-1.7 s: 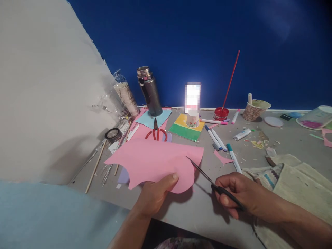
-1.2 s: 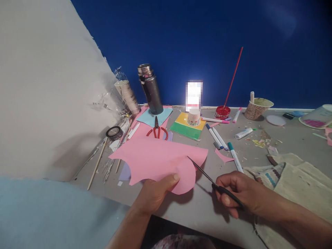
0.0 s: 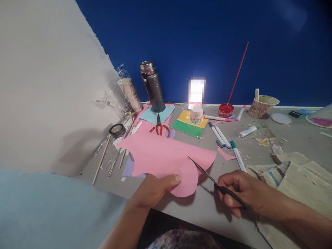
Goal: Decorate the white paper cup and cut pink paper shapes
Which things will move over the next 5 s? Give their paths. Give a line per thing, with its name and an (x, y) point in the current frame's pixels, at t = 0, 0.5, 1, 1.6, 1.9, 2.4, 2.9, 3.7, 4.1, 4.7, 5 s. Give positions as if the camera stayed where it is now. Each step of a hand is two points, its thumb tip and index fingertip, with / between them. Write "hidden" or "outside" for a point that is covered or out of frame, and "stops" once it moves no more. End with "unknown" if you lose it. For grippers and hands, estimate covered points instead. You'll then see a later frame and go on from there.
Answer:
black-handled scissors: (216, 185) (217, 186) (217, 186) (217, 188) (218, 188) (218, 188) (218, 189) stops
pink paper sheet with curved cutouts: (165, 156) (170, 156) (170, 155) (172, 151) (172, 152) (172, 151) (172, 151) (176, 150) (172, 152) (184, 159) (184, 157)
left hand: (179, 175)/(181, 163) (180, 180)/(181, 178) (180, 181)/(180, 176) (173, 157)/(178, 160) (175, 157)/(180, 159) (175, 158)/(181, 160) (176, 158)/(182, 160) (171, 162)/(171, 161) (176, 159)/(179, 161) (181, 161)/(181, 166) (181, 161)/(181, 166)
right hand: (216, 200)/(226, 206) (217, 205)/(226, 207) (216, 205)/(226, 208) (218, 209)/(226, 211) (217, 208)/(225, 212) (219, 209)/(226, 212) (219, 210)/(227, 213) (221, 204)/(228, 216) (220, 207)/(226, 214) (223, 206)/(228, 216) (224, 208)/(231, 216)

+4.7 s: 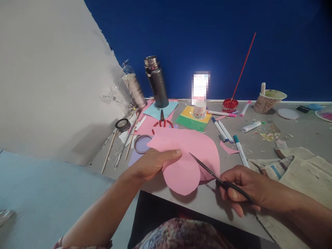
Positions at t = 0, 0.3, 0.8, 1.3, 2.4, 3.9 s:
pink paper sheet with curved cutouts: (186, 149) (186, 148) (186, 149) (186, 148) (187, 150) (188, 136)
left hand: (183, 151)/(183, 157) (183, 151)/(183, 156) (182, 153)/(183, 157) (184, 154)/(184, 159) (185, 157)/(173, 166) (185, 151)/(171, 162)
right hand: (222, 192)/(227, 203) (223, 194)/(230, 203) (221, 197)/(230, 204) (219, 198)/(229, 203) (220, 199)/(233, 205) (223, 193)/(228, 201)

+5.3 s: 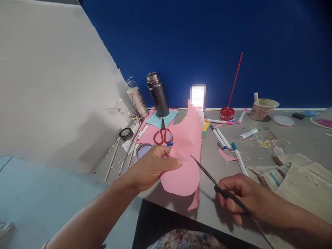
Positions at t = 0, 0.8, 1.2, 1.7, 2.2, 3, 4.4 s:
black-handled scissors: (217, 186) (217, 186) (217, 186) (217, 186) (219, 187) (225, 173) (222, 174)
pink paper sheet with curved cutouts: (187, 147) (188, 147) (190, 147) (191, 147) (194, 148) (213, 137) (211, 140)
left hand: (188, 163)/(180, 166) (187, 164)/(173, 167) (187, 164)/(173, 167) (191, 169)/(169, 167) (189, 170)/(169, 165) (197, 149)/(181, 151) (194, 152)/(180, 152)
right hand: (219, 203)/(226, 210) (217, 201)/(226, 210) (220, 203)/(228, 210) (220, 202)/(227, 211) (222, 205)/(228, 211) (237, 186)/(233, 199) (228, 185)/(233, 198)

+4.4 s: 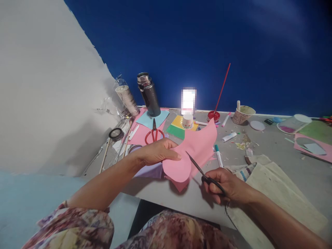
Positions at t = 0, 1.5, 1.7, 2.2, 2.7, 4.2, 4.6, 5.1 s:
black-handled scissors: (205, 176) (205, 180) (205, 179) (205, 171) (206, 166) (204, 162) stops
pink paper sheet with curved cutouts: (197, 150) (201, 155) (201, 154) (200, 149) (204, 159) stops
pink paper circle: hidden (176, 172) (177, 170) (180, 160) (182, 151) stops
left hand: (183, 160)/(170, 160) (184, 167)/(175, 168) (184, 165)/(175, 166) (187, 157)/(178, 156) (188, 148)/(186, 149) (185, 147)/(187, 156) stops
right hand: (208, 187)/(212, 194) (207, 193)/(212, 197) (206, 191)/(214, 195) (206, 178)/(212, 188) (206, 172)/(213, 184) (204, 165)/(207, 179) stops

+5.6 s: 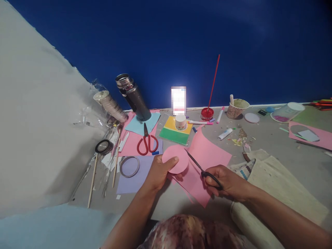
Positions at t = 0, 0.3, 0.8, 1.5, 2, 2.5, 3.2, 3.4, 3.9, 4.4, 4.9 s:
black-handled scissors: (203, 172) (203, 172) (204, 173) (205, 175) (205, 175) (206, 177) (206, 179) (206, 179) (206, 179) (206, 181) (206, 182)
pink paper circle: (175, 159) (175, 160) (175, 162) (174, 163) (175, 164) (174, 167) (174, 170) (174, 170) (174, 171) (174, 173) (175, 177)
left hand: (180, 158)/(183, 162) (180, 158)/(182, 161) (180, 161)/(181, 165) (180, 163)/(180, 168) (181, 163)/(180, 172) (180, 166)/(176, 172) (180, 170)/(176, 175) (180, 170)/(176, 176) (181, 173)/(178, 178) (178, 174)/(173, 179) (179, 177)/(168, 186)
right hand: (203, 178)/(211, 188) (203, 180)/(211, 189) (205, 182)/(212, 190) (205, 184)/(214, 192) (206, 185)/(213, 193) (206, 188)/(214, 194) (207, 192)/(216, 195) (207, 193)/(216, 196) (207, 193)/(216, 197) (207, 195)/(217, 198) (208, 196)/(218, 199)

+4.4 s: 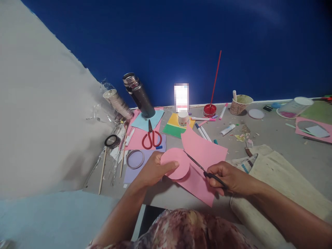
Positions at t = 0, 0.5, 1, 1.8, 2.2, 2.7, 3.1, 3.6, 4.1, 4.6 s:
black-handled scissors: (205, 172) (205, 172) (206, 174) (205, 175) (205, 175) (206, 176) (206, 176) (205, 171) (217, 149) (210, 153)
pink paper circle: (175, 163) (176, 166) (176, 168) (176, 169) (176, 170) (176, 172) (175, 172) (176, 169) (195, 163) (197, 164)
left hand: (179, 164)/(175, 169) (180, 166)/(170, 174) (180, 168)/(176, 174) (179, 169)/(169, 177) (179, 168)/(173, 175) (180, 169)/(178, 170) (179, 170)/(176, 174) (180, 167)/(180, 159) (201, 162)/(198, 158) (200, 156)/(200, 161)
right hand: (206, 183)/(216, 187) (206, 184)/(217, 188) (207, 186)/(216, 190) (206, 187)/(216, 190) (208, 188)/(216, 191) (208, 189)/(217, 192) (208, 190)/(218, 192) (207, 182)/(213, 188) (208, 166)/(208, 158) (200, 170)/(209, 167)

